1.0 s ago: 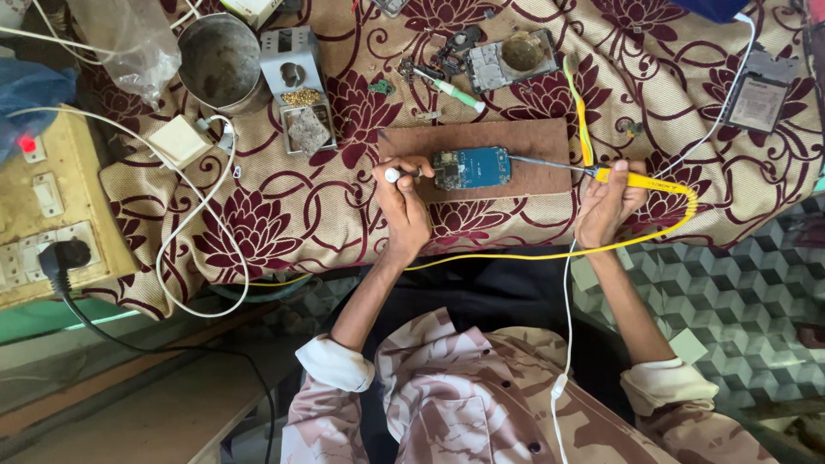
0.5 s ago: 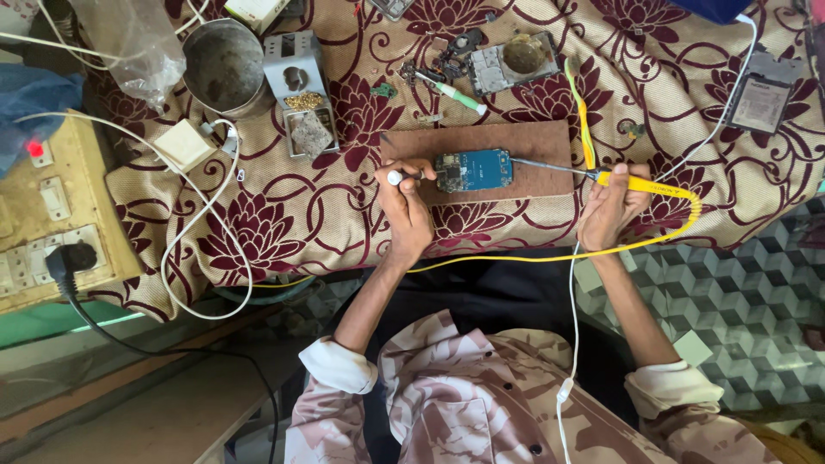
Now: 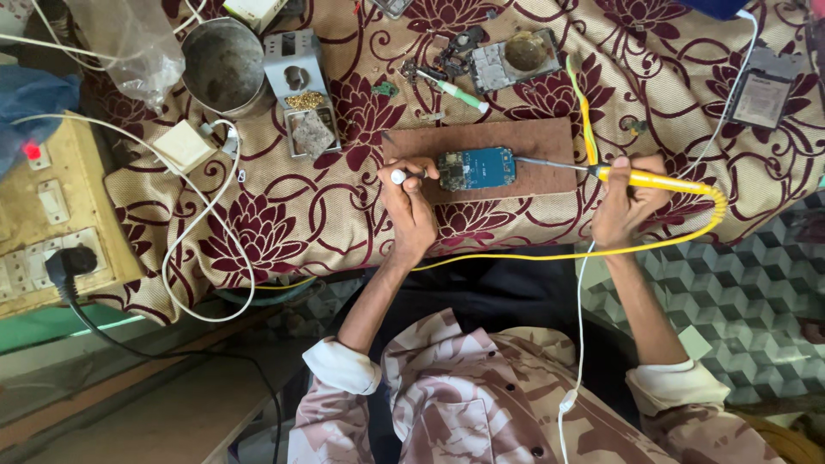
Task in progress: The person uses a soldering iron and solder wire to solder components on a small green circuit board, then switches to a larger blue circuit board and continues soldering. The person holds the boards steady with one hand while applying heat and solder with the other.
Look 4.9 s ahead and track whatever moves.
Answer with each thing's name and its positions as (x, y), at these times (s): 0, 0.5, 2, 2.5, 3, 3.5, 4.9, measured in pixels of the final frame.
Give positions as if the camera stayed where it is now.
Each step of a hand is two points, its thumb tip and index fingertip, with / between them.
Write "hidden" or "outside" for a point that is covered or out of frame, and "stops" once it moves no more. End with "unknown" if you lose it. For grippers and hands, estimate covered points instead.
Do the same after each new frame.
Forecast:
yellow soldering iron: (616, 175) (597, 154) (610, 180) (605, 181) (600, 181) (592, 174) (607, 171)
right hand: (622, 158)/(622, 173) (587, 142)/(593, 159) (624, 165)/(618, 171) (620, 169)/(610, 173) (612, 168)/(604, 173) (602, 162)/(597, 166) (626, 155)/(618, 159)

